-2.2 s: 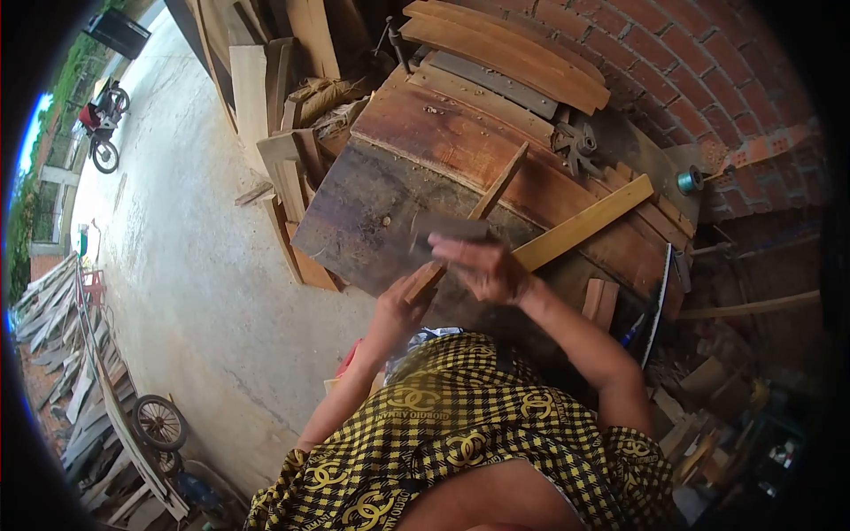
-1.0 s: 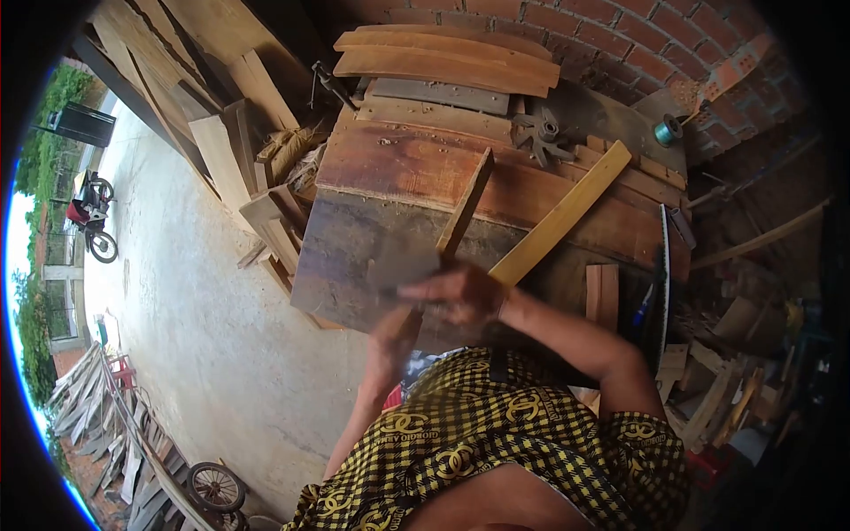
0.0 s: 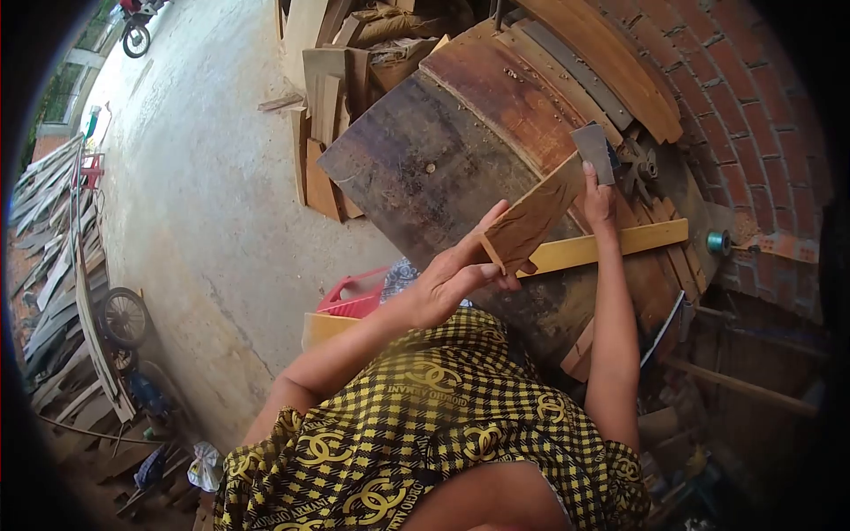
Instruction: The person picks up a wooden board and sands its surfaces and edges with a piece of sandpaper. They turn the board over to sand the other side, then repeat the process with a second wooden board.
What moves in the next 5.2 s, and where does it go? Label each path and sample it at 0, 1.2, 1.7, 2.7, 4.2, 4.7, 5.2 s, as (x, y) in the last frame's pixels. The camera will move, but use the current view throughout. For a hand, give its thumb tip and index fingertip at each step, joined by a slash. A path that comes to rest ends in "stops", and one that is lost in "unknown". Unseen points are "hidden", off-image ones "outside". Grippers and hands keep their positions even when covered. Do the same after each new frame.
short wooden board: (537, 212) (510, 199) (522, 197) (551, 186) (522, 212) (529, 211) (537, 202)
folded gray sandpaper: (594, 151) (488, 208) (593, 158) (593, 159) (552, 202) (482, 251) (505, 216)
left hand: (489, 268)/(500, 203) (431, 229)/(441, 240) (479, 213)/(480, 199) (528, 240)/(539, 194) (436, 220)/(474, 236) (441, 225)/(469, 234) (458, 252)/(468, 243)
right hand: (588, 162)/(589, 157) (496, 221)/(494, 196) (577, 171)/(585, 155) (580, 172)/(583, 158) (523, 249)/(531, 223) (500, 269)/(505, 240) (508, 247)/(519, 219)

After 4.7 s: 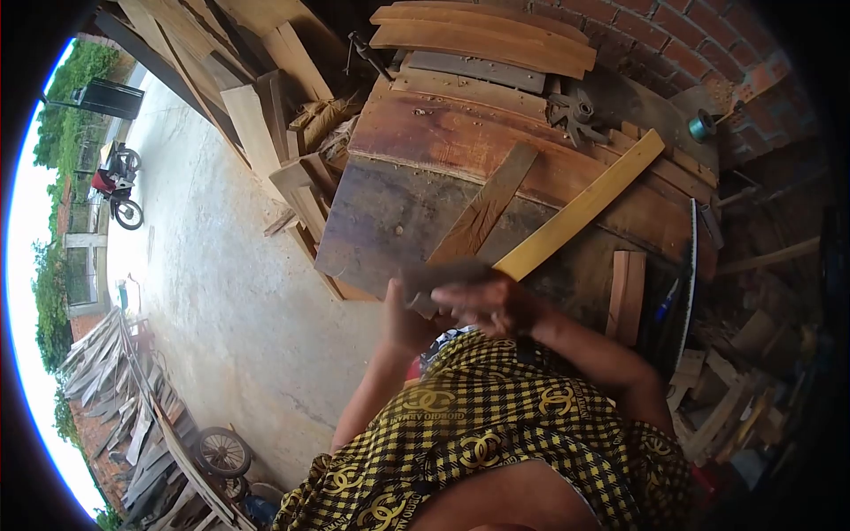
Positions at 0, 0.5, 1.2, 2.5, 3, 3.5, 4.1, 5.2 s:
short wooden board: (475, 226) (480, 214) (486, 212) (469, 224) (449, 248) (453, 240) (456, 229) (453, 240)
folded gray sandpaper: (436, 285) (445, 246) (460, 237) (549, 150) (518, 174) (461, 198) (487, 171) (527, 159)
left hand: (404, 279)/(438, 272) (430, 293)/(441, 280) (430, 298)/(436, 286) (399, 290)/(407, 269) (407, 306)/(403, 269) (407, 296)/(408, 266) (407, 290)/(407, 264) (417, 283)/(419, 256)
right hand: (463, 291)/(448, 268) (466, 268)/(455, 243) (466, 264)/(457, 248) (541, 165)/(542, 153) (506, 200)/(505, 185) (479, 233)/(474, 208) (488, 218)/(473, 196) (506, 202)/(501, 183)

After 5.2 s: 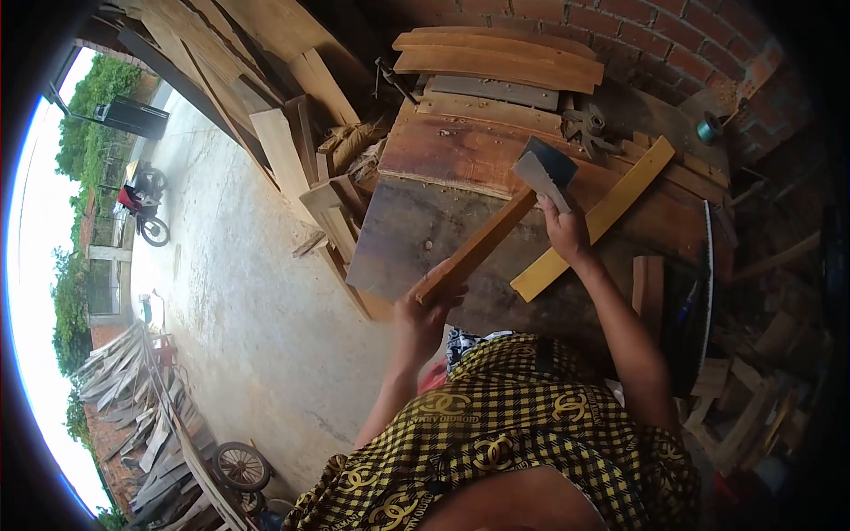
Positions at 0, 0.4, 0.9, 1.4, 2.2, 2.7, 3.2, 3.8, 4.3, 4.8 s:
short wooden board: (479, 246) (490, 234) (487, 235) (495, 227) (493, 238) (493, 238) (504, 238) (507, 225) (492, 222) (494, 222)
folded gray sandpaper: (545, 170) (559, 159) (545, 164) (481, 219) (517, 185) (444, 286) (486, 233) (590, 157) (507, 213) (460, 266)
left hand: (447, 286)/(449, 262) (444, 290)/(450, 272) (444, 289)/(442, 274) (437, 289)/(434, 274) (451, 295)/(455, 278) (446, 297)/(446, 275) (456, 302)/(457, 283) (459, 287)/(450, 265) (400, 256)/(431, 247) (402, 260)/(439, 251)
right hand: (527, 211)/(522, 193) (535, 194)/(533, 177) (520, 204)/(515, 181) (499, 242)/(490, 225) (506, 233)/(502, 211) (469, 286)/(459, 264) (500, 256)/(494, 236) (577, 176)/(580, 168) (504, 241)/(495, 220) (480, 269)/(465, 251)

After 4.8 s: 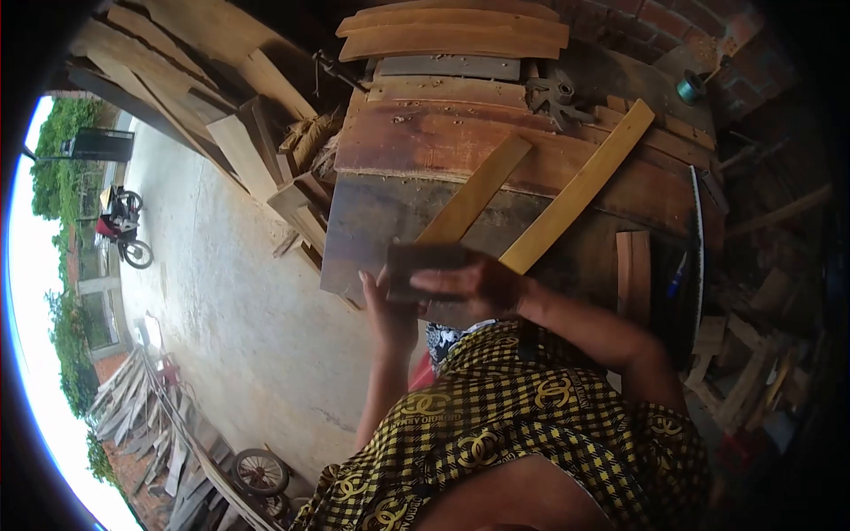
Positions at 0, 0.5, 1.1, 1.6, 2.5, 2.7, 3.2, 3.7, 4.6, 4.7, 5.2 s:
short wooden board: (457, 216) (447, 254) (452, 239) (475, 218) (489, 208) (491, 200) (488, 209) (488, 211) (492, 203) stops
folded gray sandpaper: (424, 271) (504, 167) (417, 288) (462, 237) (542, 132) (471, 250) (506, 168) (533, 129) (498, 175) (477, 247) (492, 211)
left hand: (363, 273)/(402, 253) (400, 293)/(423, 266) (406, 290)/(424, 264) (422, 278)/(440, 265) (466, 281)/(443, 255) (467, 278)/(439, 255) (472, 282)/(441, 255) stops
right hand: (446, 271)/(427, 255) (498, 199)/(496, 184) (444, 306)/(423, 292) (476, 256)/(460, 237) (510, 174)/(514, 154) (482, 251)/(473, 233) (505, 201)/(501, 177) (504, 164)/(512, 142) (493, 210)/(492, 184) (490, 248)/(481, 224) (498, 227)/(493, 211)

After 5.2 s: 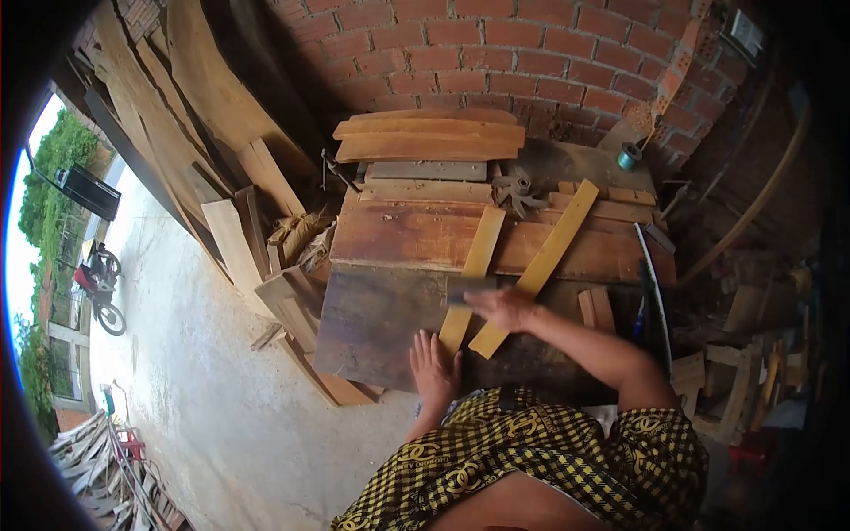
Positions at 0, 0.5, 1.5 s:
folded gray sandpaper: (470, 291) (489, 240) (485, 239)
right hand: (476, 303)/(471, 291) (483, 271)/(484, 255) (476, 269)/(478, 250)

